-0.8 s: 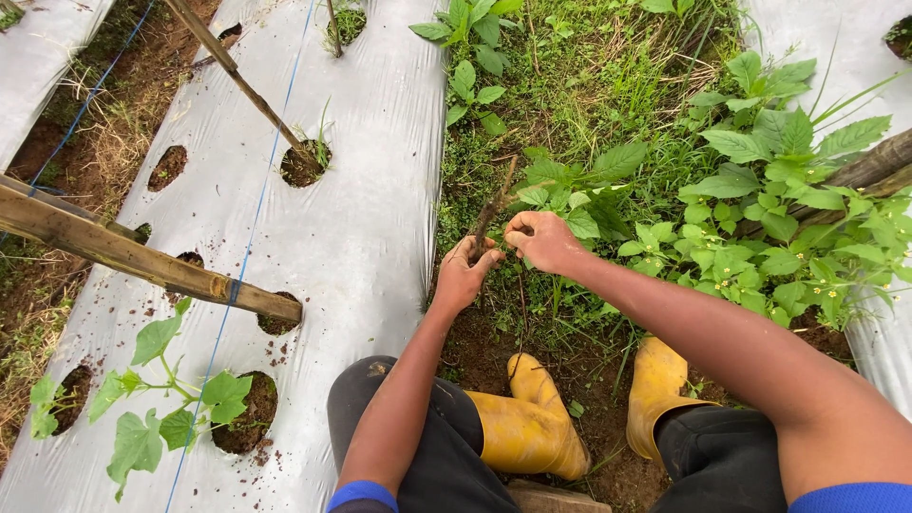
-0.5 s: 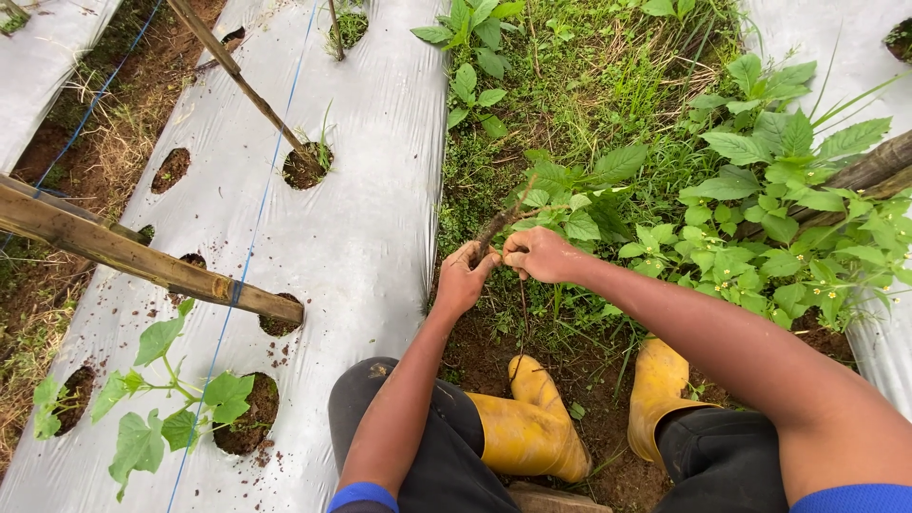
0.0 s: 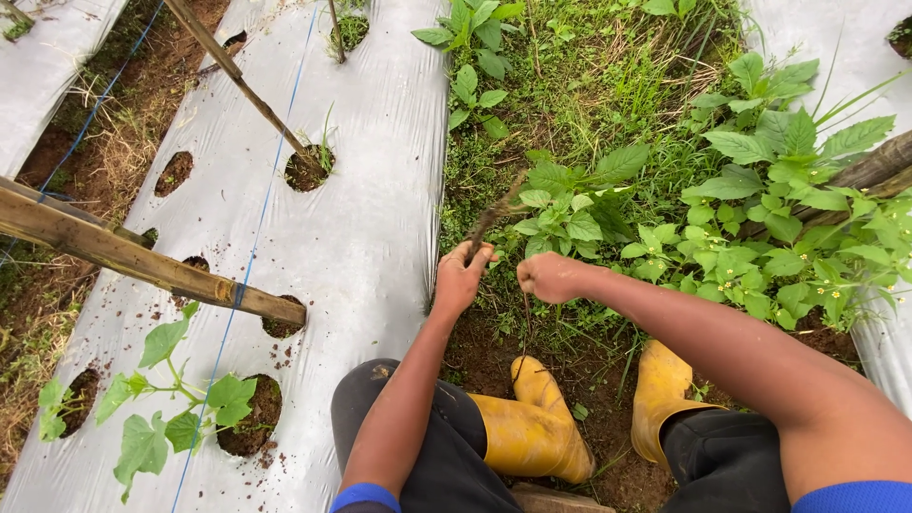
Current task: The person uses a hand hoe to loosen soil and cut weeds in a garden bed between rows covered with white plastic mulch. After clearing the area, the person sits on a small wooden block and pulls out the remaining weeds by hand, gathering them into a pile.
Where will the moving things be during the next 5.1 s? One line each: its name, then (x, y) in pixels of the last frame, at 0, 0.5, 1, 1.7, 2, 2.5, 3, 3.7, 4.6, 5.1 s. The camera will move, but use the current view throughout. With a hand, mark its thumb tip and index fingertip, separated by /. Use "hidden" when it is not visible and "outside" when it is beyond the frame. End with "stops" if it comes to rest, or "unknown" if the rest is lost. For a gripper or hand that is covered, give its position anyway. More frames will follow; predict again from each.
dry brown plant stalk with root: (472, 249) (488, 258) (494, 270) (490, 267) (501, 280) (466, 249) (471, 248) (480, 245) (497, 252) (495, 243)
left hand: (490, 254)/(493, 254) (501, 262)/(504, 264) (513, 269)/(516, 276) (508, 268)/(508, 273) (521, 294)/(516, 297) (479, 247)/(489, 253) (477, 246)/(487, 261) (489, 245)/(491, 272) (506, 254)/(496, 272) (493, 251)/(504, 258)
right hand: (524, 285)/(530, 295) (507, 249)/(508, 263) (521, 255)/(520, 272) (516, 260)/(528, 275) (538, 276)/(547, 284) (530, 275)/(550, 283) (506, 253)/(494, 231) (499, 236)/(490, 248) (519, 243)/(536, 249) (518, 222)/(527, 221)

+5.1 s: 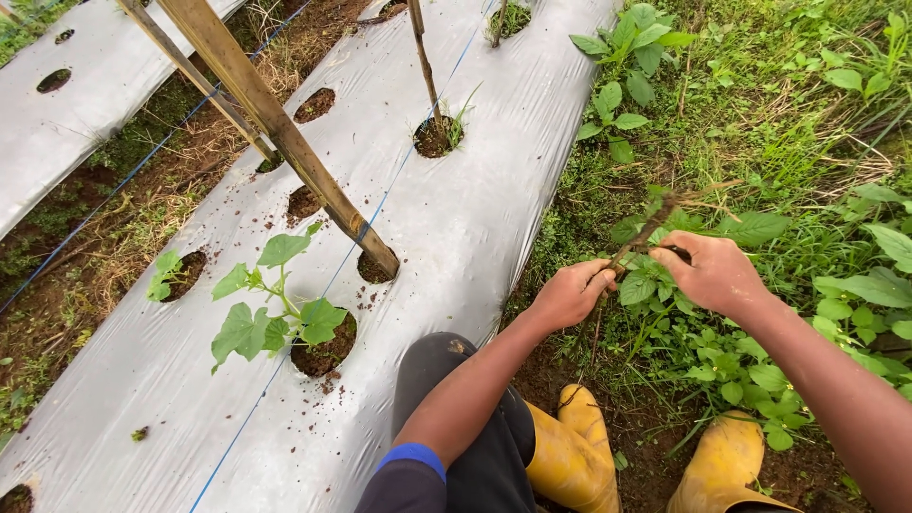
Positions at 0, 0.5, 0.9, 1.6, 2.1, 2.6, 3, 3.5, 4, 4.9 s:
dry brown plant stalk with root: (614, 265) (602, 263) (606, 261) (592, 267) (561, 256) (549, 242) (578, 259) (627, 271) (698, 257) (670, 263)
left hand: (613, 272)/(616, 283) (618, 273)/(615, 263) (614, 271)/(610, 260) (605, 265)/(594, 262) (583, 248)/(579, 247) (547, 222)/(548, 220) (548, 226)/(558, 219) (558, 232)/(579, 241) (578, 246)/(578, 263) (603, 271)/(597, 265)
right hand: (652, 252)/(656, 254) (634, 277)/(633, 273) (634, 272)/(632, 274) (634, 273)/(634, 270) (661, 267)/(649, 256) (625, 336)/(601, 329) (610, 285)/(614, 261) (627, 281)/(625, 272) (674, 255)/(669, 254) (656, 269)/(667, 274)

